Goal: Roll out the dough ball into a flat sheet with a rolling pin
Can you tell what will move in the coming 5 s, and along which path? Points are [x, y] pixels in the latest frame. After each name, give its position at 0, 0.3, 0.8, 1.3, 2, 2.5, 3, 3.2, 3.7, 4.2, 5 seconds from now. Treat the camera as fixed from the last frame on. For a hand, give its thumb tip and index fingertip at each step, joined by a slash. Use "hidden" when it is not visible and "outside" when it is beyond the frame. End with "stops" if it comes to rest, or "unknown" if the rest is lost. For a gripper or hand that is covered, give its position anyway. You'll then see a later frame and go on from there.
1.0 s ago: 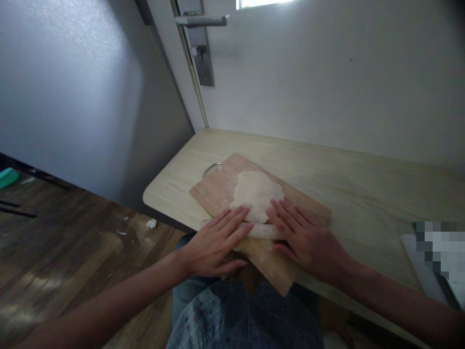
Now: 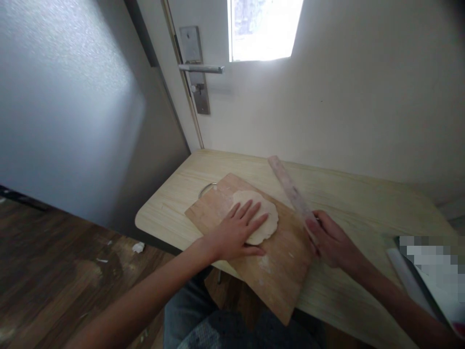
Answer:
wooden rolling pin: [296, 202] [291, 203] [295, 205] [297, 203] [297, 205] [296, 205] [296, 205] [296, 205] [272, 205] [256, 223] [253, 217]
flattened dough: [255, 215] [253, 213] [252, 200] [257, 217] [255, 223] [255, 225] [257, 225] [257, 226] [255, 229] stops
left hand: [264, 255]/[267, 214] [259, 242]/[264, 221] [250, 218]/[255, 211] [245, 203]/[244, 214] [250, 222]/[243, 214] [243, 218]/[237, 212] [244, 220]/[239, 198] [243, 217]/[238, 202] [215, 198]/[215, 185] [239, 219]/[231, 217] [236, 205]/[227, 218]
right hand: [305, 220]/[304, 226] [297, 216]/[297, 223] [301, 219]/[298, 222] [303, 219]/[300, 222] [302, 219]/[299, 222] [300, 220]/[298, 221] [300, 220]/[299, 222] [300, 220]/[298, 221] [284, 227]/[282, 220] [275, 235]/[283, 231] [266, 214]/[275, 222]

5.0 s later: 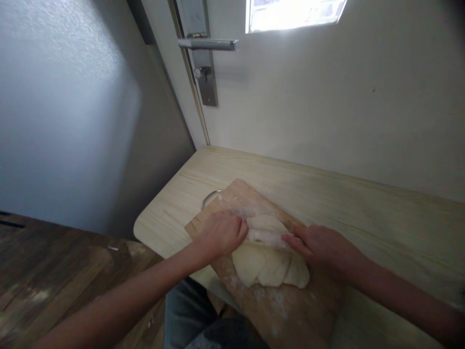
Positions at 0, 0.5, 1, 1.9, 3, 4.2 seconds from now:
wooden rolling pin: [266, 238] [268, 235] [267, 254] [258, 213] [257, 199] [269, 238]
flattened dough: [267, 254] [267, 249] [266, 247] [264, 236] [262, 232] [264, 244]
left hand: [246, 221]/[234, 233] [248, 225]/[235, 230] [250, 263]/[237, 256] [244, 203]/[238, 196] [233, 172]/[229, 176] [261, 247]/[259, 238]
right hand: [284, 238]/[292, 245] [289, 244]/[296, 238] [290, 266]/[293, 245] [271, 207]/[269, 190] [271, 180]/[271, 181] [266, 241]/[258, 234]

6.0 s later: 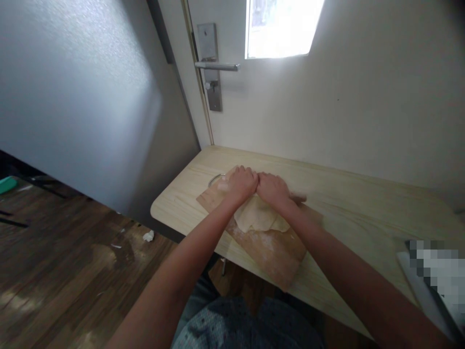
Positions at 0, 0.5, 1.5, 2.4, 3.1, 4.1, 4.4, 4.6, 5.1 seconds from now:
wooden rolling pin: [262, 191] [260, 205] [250, 209] [248, 191] [248, 186] [247, 193] [248, 197] stops
left hand: [255, 176]/[251, 179] [258, 202]/[254, 200] [250, 204]/[248, 196] [247, 172]/[246, 177] [243, 168]/[243, 170] [242, 184]/[238, 185] [246, 193]/[240, 193] [247, 199]/[240, 191] [246, 194]/[242, 187]
right hand: [259, 180]/[258, 182] [261, 205]/[255, 198] [257, 209]/[249, 197] [249, 175]/[248, 174] [250, 169]/[249, 170] [250, 183]/[253, 184] [251, 192]/[253, 191] [251, 199]/[252, 193] [250, 193]/[248, 183]

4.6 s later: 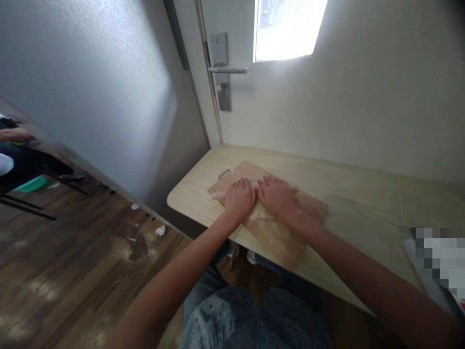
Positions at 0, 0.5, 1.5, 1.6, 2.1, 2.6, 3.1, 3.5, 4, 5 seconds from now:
wooden rolling pin: [256, 192] [255, 190] [252, 185] [251, 184] [251, 183] [250, 179] [250, 180] [252, 183] [259, 184] [256, 178]
left hand: [255, 189]/[248, 182] [254, 184]/[249, 179] [249, 175]/[249, 172] [249, 174]/[249, 172] [248, 171]/[248, 171] [247, 166]/[246, 165] [248, 167]/[244, 170] [251, 179]/[248, 174] [254, 182]/[251, 178] [253, 166]/[251, 155]
right hand: [259, 188]/[260, 184] [257, 183]/[255, 176] [252, 172]/[250, 164] [252, 171]/[250, 163] [250, 168]/[249, 159] [247, 160]/[249, 153] [253, 164]/[254, 163] [255, 175]/[258, 179] [270, 183]/[268, 179] [267, 165]/[264, 159]

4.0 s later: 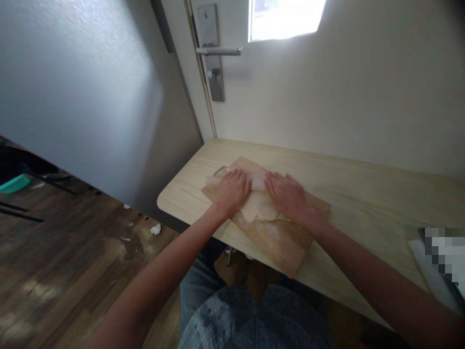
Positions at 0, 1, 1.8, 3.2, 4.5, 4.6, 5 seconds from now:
left hand: [251, 181]/[247, 176] [249, 163]/[247, 151] [249, 166]/[245, 160] [255, 160]/[248, 153] [251, 203]/[246, 186] [250, 209]/[246, 190] [245, 187]/[243, 187]
right hand: [268, 182]/[266, 177] [264, 162]/[261, 155] [264, 164]/[265, 166] [259, 162]/[260, 158] [267, 198]/[261, 186] [269, 202]/[263, 190] [264, 185]/[263, 186]

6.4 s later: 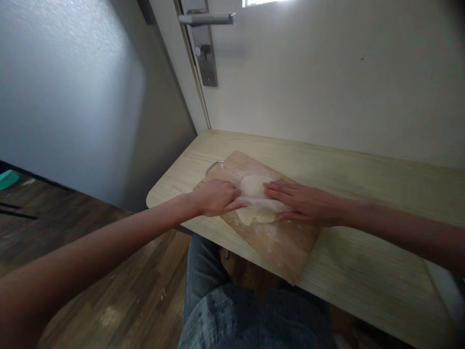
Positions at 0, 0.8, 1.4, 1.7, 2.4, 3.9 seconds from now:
wooden rolling pin: [253, 203] [255, 206] [252, 212] [251, 214] [257, 213] [268, 223]
flattened dough: [259, 199] [260, 196] [262, 197] [261, 197] [260, 199] [268, 189]
left hand: [246, 205]/[232, 204] [241, 208]/[233, 206] [240, 217]/[231, 211] [240, 220]/[232, 211] [242, 195]/[235, 196] [257, 189]/[245, 198]
right hand: [280, 220]/[266, 196] [278, 219]/[261, 202] [281, 221]/[261, 209] [280, 223]/[262, 211] [281, 225]/[281, 218] [296, 237]/[293, 228]

